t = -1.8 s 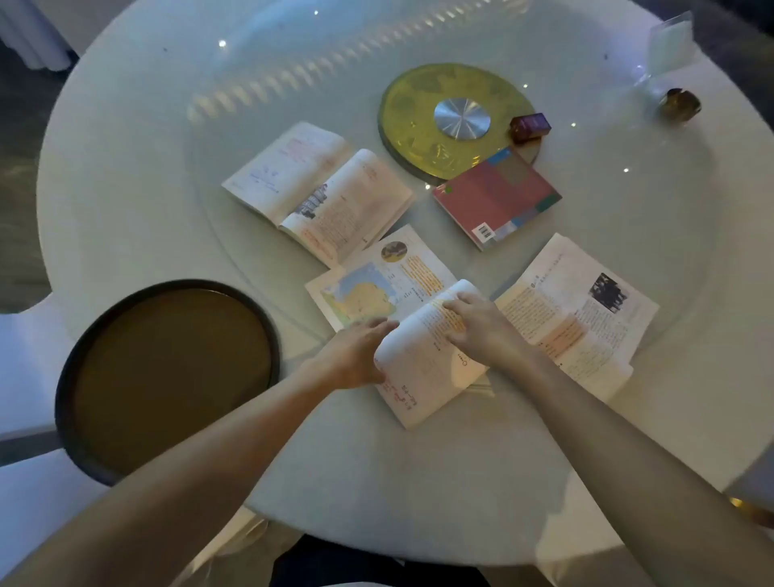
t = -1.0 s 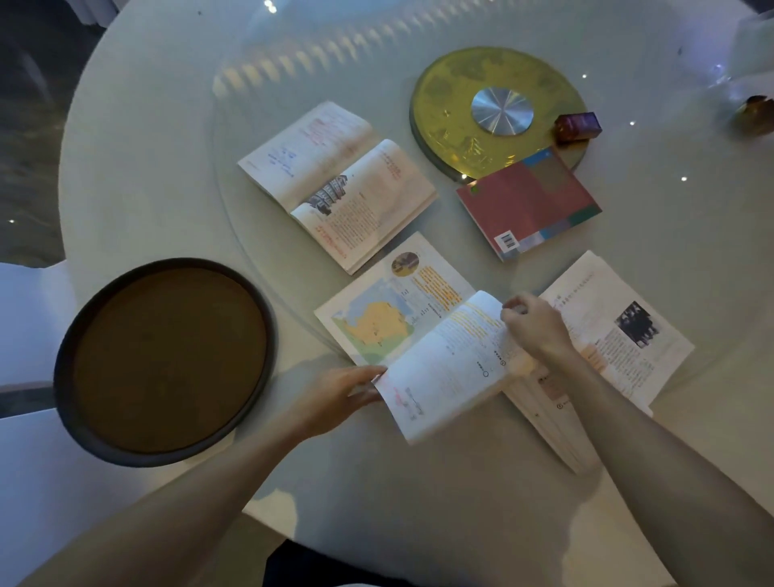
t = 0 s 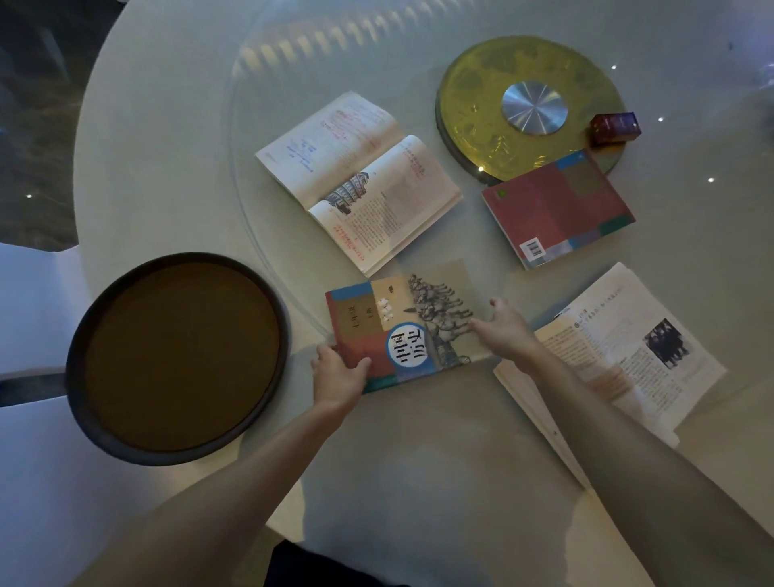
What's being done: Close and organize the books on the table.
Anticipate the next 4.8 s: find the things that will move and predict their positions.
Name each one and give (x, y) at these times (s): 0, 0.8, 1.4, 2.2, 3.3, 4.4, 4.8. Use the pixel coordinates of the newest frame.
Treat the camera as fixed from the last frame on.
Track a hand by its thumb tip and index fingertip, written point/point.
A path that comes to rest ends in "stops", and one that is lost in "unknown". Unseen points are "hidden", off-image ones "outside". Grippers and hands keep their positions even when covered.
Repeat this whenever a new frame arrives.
Chinese history textbook with horse chariot cover: (409, 327) (418, 340) (430, 327) stops
world history book with beige front and red back: (558, 208) (558, 208) (558, 208) (562, 208) (528, 200) (437, 340) (427, 304)
left hand: (365, 358)/(340, 349) (408, 274)/(421, 252) (411, 326)/(410, 299) (515, 206)/(499, 190) (468, 158)/(468, 172) (404, 313)/(411, 291) (381, 329)/(384, 317)
right hand: (473, 319)/(487, 305) (465, 334)/(468, 344) (472, 335)/(482, 348) (557, 245)/(558, 253) (578, 192)/(569, 201) (484, 294)/(504, 269) (451, 339)/(443, 350)

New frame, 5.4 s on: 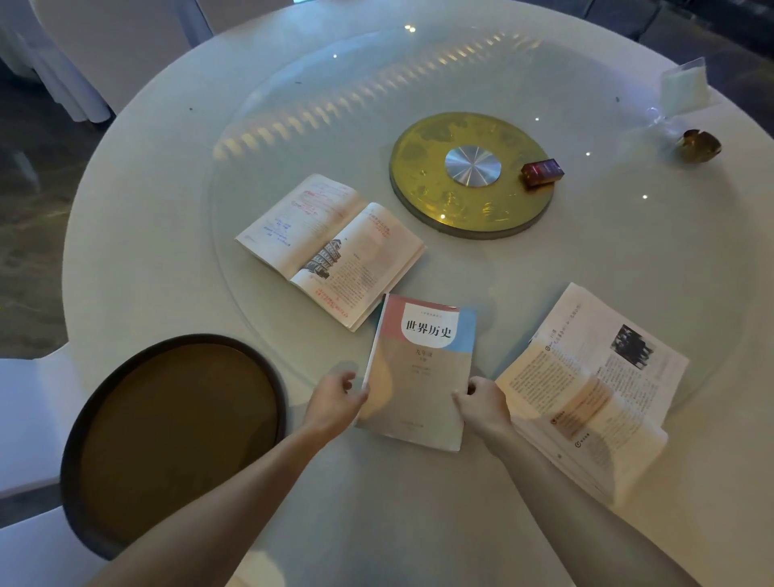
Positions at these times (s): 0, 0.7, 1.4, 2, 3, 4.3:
world history textbook with battleship cover: (593, 390) (593, 390) (593, 390) (605, 397) (609, 379) (563, 401)
left hand: (368, 386)/(352, 372) (376, 377)/(373, 388) (539, 367)/(512, 347) (530, 367)/(524, 379) (559, 363)/(552, 370) (524, 381)/(522, 371)
right hand: (458, 392)/(458, 404) (458, 374)/(458, 380) (660, 445)/(676, 459) (668, 469)/(675, 484) (682, 394)/(675, 398) (605, 446)/(592, 437)

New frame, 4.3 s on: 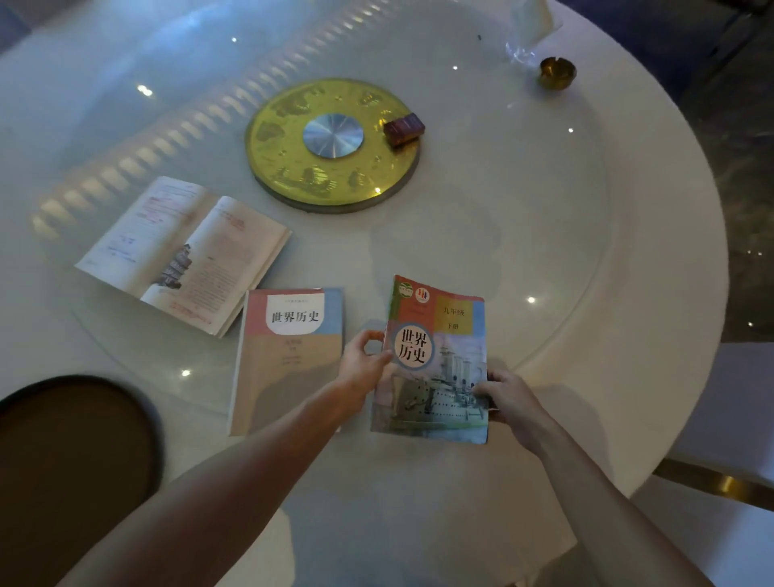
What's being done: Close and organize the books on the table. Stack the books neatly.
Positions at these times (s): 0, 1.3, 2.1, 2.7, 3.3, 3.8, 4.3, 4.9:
world history textbook with battleship cover: (433, 359) (301, 359) (300, 367) stops
Chinese history textbook with golden relief cover: (184, 253) (184, 253) (184, 253) (184, 254) (155, 278) (124, 331) (142, 348) (184, 336)
left hand: (390, 349)/(386, 340) (242, 366)/(240, 354) (210, 323)/(194, 325) (166, 300)/(178, 304) (90, 327)/(122, 321) (119, 374)/(142, 377) (106, 383)/(120, 379) (114, 342)/(139, 333)
right hand: (474, 393)/(465, 387) (340, 365)/(340, 370) (331, 337)/(342, 333) (228, 299)/(226, 268) (182, 281)/(181, 280) (92, 312)/(110, 313) (136, 329)/(131, 330) (237, 362)/(209, 329)

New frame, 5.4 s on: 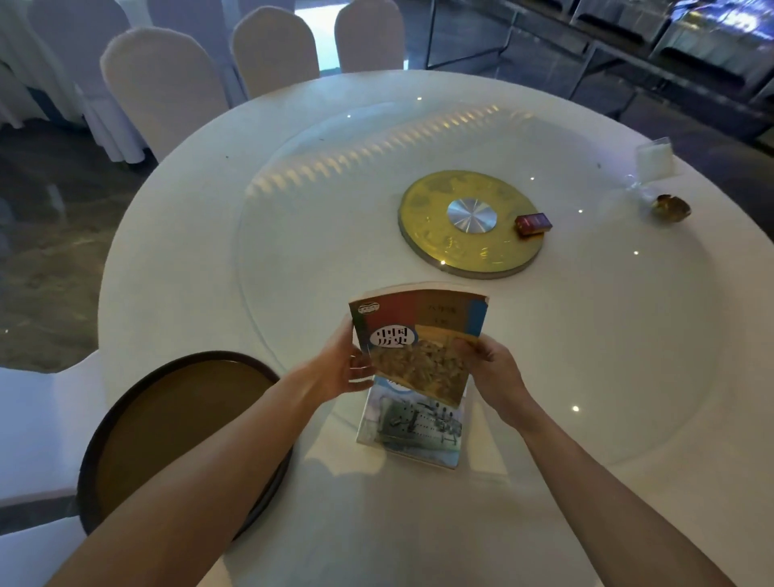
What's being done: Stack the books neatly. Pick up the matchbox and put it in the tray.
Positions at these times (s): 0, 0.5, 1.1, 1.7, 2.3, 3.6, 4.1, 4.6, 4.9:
Chinese history textbook with golden relief cover: (418, 343) (429, 371) (419, 393) (416, 393) (431, 388) (437, 381) stops
small red matchbox: (532, 224) (532, 224) (532, 224) (532, 224) (532, 224) (534, 222) (527, 248) (500, 271) (466, 285)
left hand: (361, 312)/(381, 351) (392, 349)/(383, 350) (378, 379)/(380, 370) (376, 366)/(376, 360) (389, 362)/(391, 363) (531, 241)/(528, 220) (522, 247)/(521, 243) (489, 267)/(483, 257) (453, 278)/(440, 268)
right hand: (459, 342)/(451, 337) (469, 360)/(460, 365) (455, 390)/(452, 392) (454, 393)/(448, 399) (470, 386)/(469, 405) (546, 244)/(541, 221) (533, 249)/(535, 249) (511, 274)/(513, 266) (478, 290)/(477, 283)

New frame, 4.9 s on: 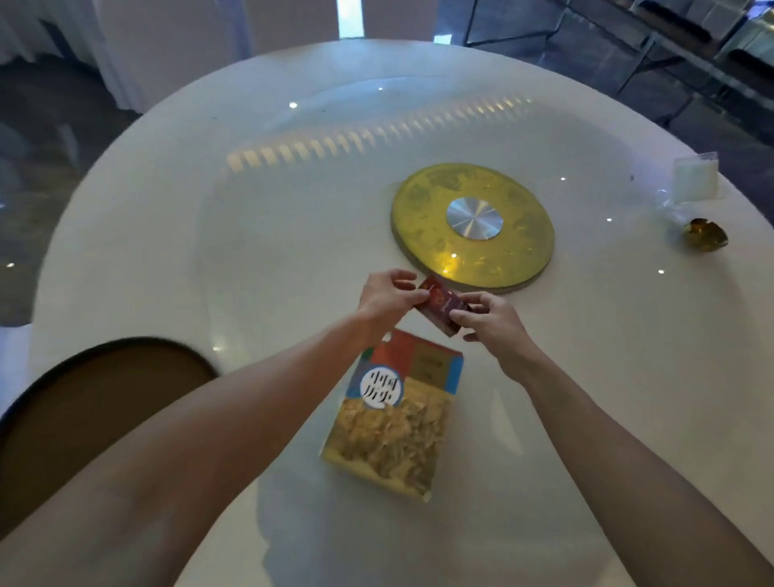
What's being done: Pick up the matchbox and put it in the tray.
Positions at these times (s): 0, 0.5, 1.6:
small red matchbox: (443, 305) (260, 363) (73, 455)
left hand: (426, 296)/(415, 281) (260, 338)/(255, 329) (97, 438)/(94, 422)
right hand: (452, 314)/(454, 305) (300, 370)/(300, 360) (124, 449)/(141, 437)

